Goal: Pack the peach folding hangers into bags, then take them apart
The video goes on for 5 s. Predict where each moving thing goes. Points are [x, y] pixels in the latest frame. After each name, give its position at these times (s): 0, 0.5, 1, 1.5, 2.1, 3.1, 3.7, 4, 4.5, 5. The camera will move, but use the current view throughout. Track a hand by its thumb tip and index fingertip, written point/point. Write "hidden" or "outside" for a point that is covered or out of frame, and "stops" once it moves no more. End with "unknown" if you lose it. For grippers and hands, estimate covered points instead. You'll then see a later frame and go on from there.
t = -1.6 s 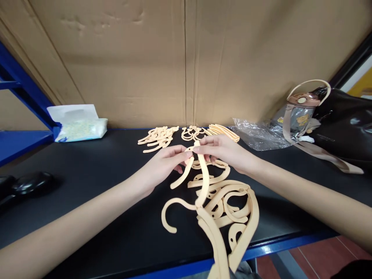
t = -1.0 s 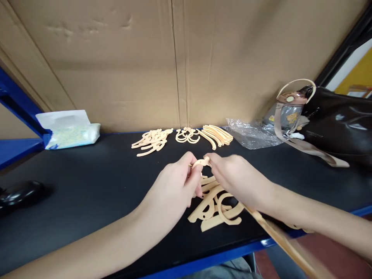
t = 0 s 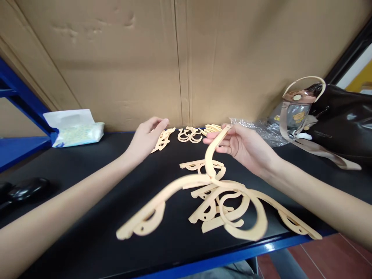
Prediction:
peach folding hanger: [210, 180] [175, 167] [185, 175] [184, 181] [175, 171] [161, 177] [163, 178] [163, 178] [149, 163] [179, 123]
left hand: [167, 120]/[171, 128] [194, 165]/[195, 179] [200, 175]/[200, 199] [205, 183]/[197, 203] [197, 170]/[194, 187] [180, 163]/[158, 175] [182, 165]/[159, 178] [183, 165]/[160, 178] [151, 153]/[157, 157] [172, 136]/[176, 146]
right hand: [223, 132]/[224, 132] [202, 158]/[199, 152] [207, 168]/[193, 163] [219, 140]/[215, 140] [206, 134]/[209, 131] [208, 134]/[211, 134] [210, 137]/[212, 137] [214, 130]/[217, 131] [173, 140]/[173, 164] [190, 122]/[186, 121]

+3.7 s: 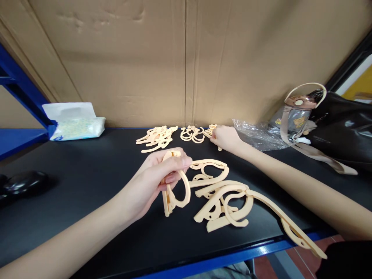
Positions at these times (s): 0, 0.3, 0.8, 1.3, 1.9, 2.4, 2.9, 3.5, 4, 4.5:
peach folding hanger: [173, 174] [173, 175] [161, 158] [189, 120] [262, 131] [257, 137] [200, 131] [201, 139] [218, 135] hidden
left hand: [193, 162]/[168, 175] [194, 162]/[169, 175] [164, 148]/[169, 153] [181, 133]/[184, 143] [207, 128]/[209, 138] [198, 121]/[194, 125] [198, 137]/[204, 141] [203, 138]/[204, 146] [173, 125]/[168, 124] [170, 124]/[168, 125]
right hand: [213, 137]/[215, 138] [217, 130]/[220, 132] [181, 137]/[179, 162] [200, 119]/[194, 119] [214, 109]/[214, 122] [238, 115]/[238, 118] [216, 136]/[219, 130] [210, 136]/[208, 138] [215, 124]/[215, 125] [214, 131]/[214, 131]

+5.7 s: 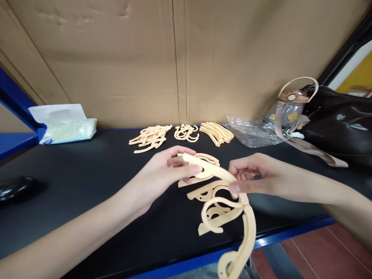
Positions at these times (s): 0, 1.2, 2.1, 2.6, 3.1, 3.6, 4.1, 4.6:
peach folding hanger: [241, 198] [257, 197] [185, 147] [181, 164] [173, 165] [162, 171] [182, 138] [205, 158]
left hand: [203, 168]/[199, 161] [196, 162]/[189, 178] [187, 143]/[195, 151] [200, 166]/[200, 180] [197, 166]/[194, 177] [187, 165]/[160, 177] [175, 141]/[180, 160] [199, 156]/[194, 176]
right hand: [227, 189]/[236, 194] [225, 156]/[226, 164] [215, 140]/[228, 139] [202, 165]/[193, 157] [217, 123]/[218, 132] [210, 112]/[214, 120] [199, 152]/[217, 164] [212, 156]/[203, 152]

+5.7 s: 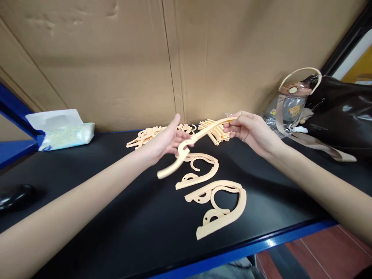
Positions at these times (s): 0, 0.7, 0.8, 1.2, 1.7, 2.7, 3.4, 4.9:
peach folding hanger: [198, 137] [195, 165] [194, 165] [222, 111] [222, 124] hidden hidden hidden
peach folding hanger: [199, 170] [199, 170] [199, 170] [199, 170] [199, 170] [197, 168] [209, 187] [184, 199]
left hand: [181, 117]/[191, 142] [193, 158]/[197, 173] [193, 157]/[196, 172] [158, 130]/[157, 140] [153, 130]/[147, 132] [181, 163]/[176, 168] [182, 157]/[188, 164] [156, 127]/[151, 129]
right hand: [231, 123]/[232, 122] [210, 162]/[201, 154] [212, 162]/[200, 154] [218, 105]/[216, 112] [214, 118]/[215, 120] [198, 157]/[201, 158] [193, 164]/[209, 175] [217, 147]/[217, 146]

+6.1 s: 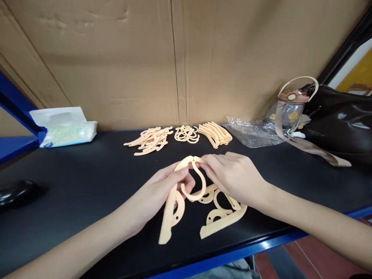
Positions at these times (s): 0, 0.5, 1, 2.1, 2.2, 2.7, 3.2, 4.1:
peach folding hanger: [187, 163] [181, 173] [176, 176] [187, 144] [199, 151] [226, 192] [261, 182] [192, 162]
left hand: [191, 166]/[194, 179] [200, 182]/[190, 189] [197, 174]/[191, 183] [167, 143]/[174, 156] [172, 148]/[176, 162] [194, 178]/[196, 194] [186, 124]/[184, 134] [196, 162]/[194, 183]
right hand: [204, 164]/[206, 165] [202, 175]/[195, 163] [211, 114]/[216, 122] [202, 151]/[207, 159] [204, 153]/[203, 152] [215, 165]/[208, 169] [226, 130]/[224, 133] [200, 162]/[197, 156]

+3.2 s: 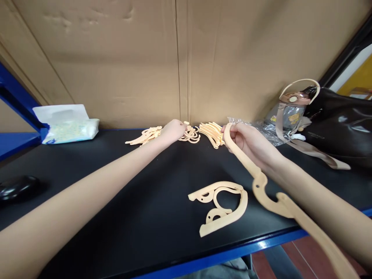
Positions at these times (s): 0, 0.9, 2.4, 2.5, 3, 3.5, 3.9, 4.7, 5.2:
peach folding hanger: [260, 182] [193, 161] [218, 124] [217, 124] hidden hidden hidden hidden hidden
peach folding hanger: [223, 205] [223, 205] [223, 205] [223, 205] [223, 205] [223, 205] [223, 205] [229, 183] [222, 183]
left hand: [187, 124]/[185, 134] [196, 161]/[195, 182] [181, 124]/[176, 127] [179, 124]/[175, 127] [172, 128]/[168, 124] [172, 136]/[179, 131] [173, 131]/[179, 128] [180, 122]/[185, 127] [191, 153]/[192, 160]
right hand: [227, 131]/[225, 134] [201, 162]/[197, 155] [209, 119]/[212, 122] [208, 117]/[211, 121] [211, 128]/[213, 130] [219, 168]/[214, 166] [218, 178]/[211, 171] [209, 158]/[204, 158] [207, 154]/[200, 145]

